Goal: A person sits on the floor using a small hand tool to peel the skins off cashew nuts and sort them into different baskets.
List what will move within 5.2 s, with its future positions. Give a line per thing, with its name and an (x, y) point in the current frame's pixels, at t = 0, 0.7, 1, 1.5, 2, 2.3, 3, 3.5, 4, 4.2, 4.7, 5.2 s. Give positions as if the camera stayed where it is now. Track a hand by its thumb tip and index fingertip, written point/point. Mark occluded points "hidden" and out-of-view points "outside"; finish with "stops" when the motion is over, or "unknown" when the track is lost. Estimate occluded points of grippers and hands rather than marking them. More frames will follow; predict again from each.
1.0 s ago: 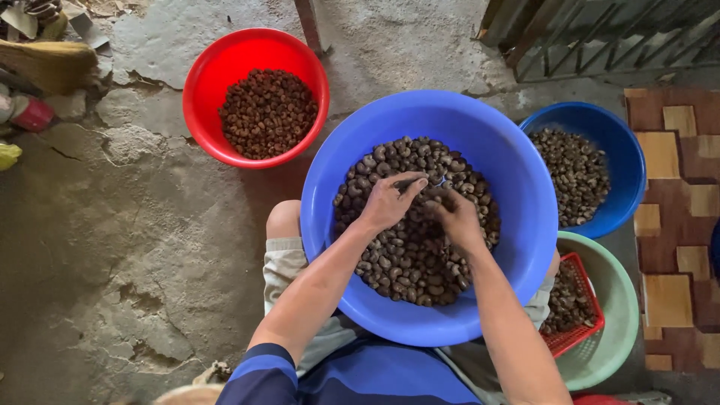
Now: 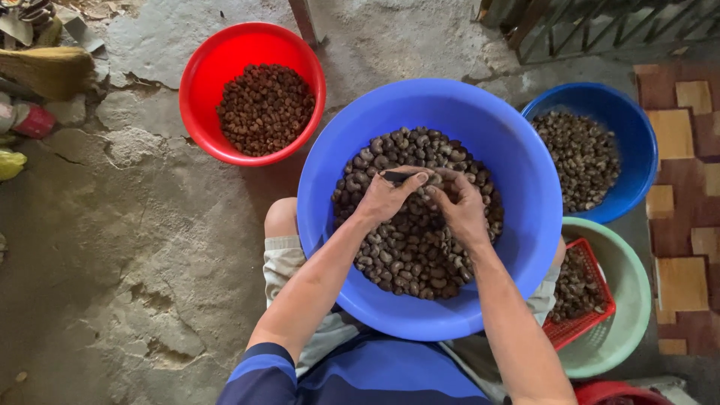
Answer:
brown-skinned cashew nut: (433, 180) (431, 181) (436, 181) (436, 181) (432, 184) (432, 183) (585, 219) hidden hidden hidden hidden hidden
pale brown cashew nut: hidden hidden hidden hidden hidden hidden hidden hidden hidden (419, 190) (431, 177) (428, 176)
left hand: (421, 174)/(429, 170) (423, 176)/(430, 172) (428, 179)/(436, 174) (427, 178)/(435, 174) (426, 179)/(433, 175) (427, 178)/(431, 173) (411, 176)/(414, 171) (412, 176)/(415, 171) (409, 170)/(409, 163) (412, 168)/(416, 163) (422, 172)/(430, 166) (418, 170)/(424, 164)
right hand: (431, 185)/(436, 174) (432, 187)/(438, 173) (434, 187)/(442, 172) (435, 187)/(442, 169) (435, 188)/(440, 173) (434, 189)/(438, 175) (569, 225)/(587, 210) (571, 233)/(590, 221) (422, 221)/(414, 204) (416, 199)/(420, 194) (431, 181)/(431, 168) (429, 183)/(433, 171)

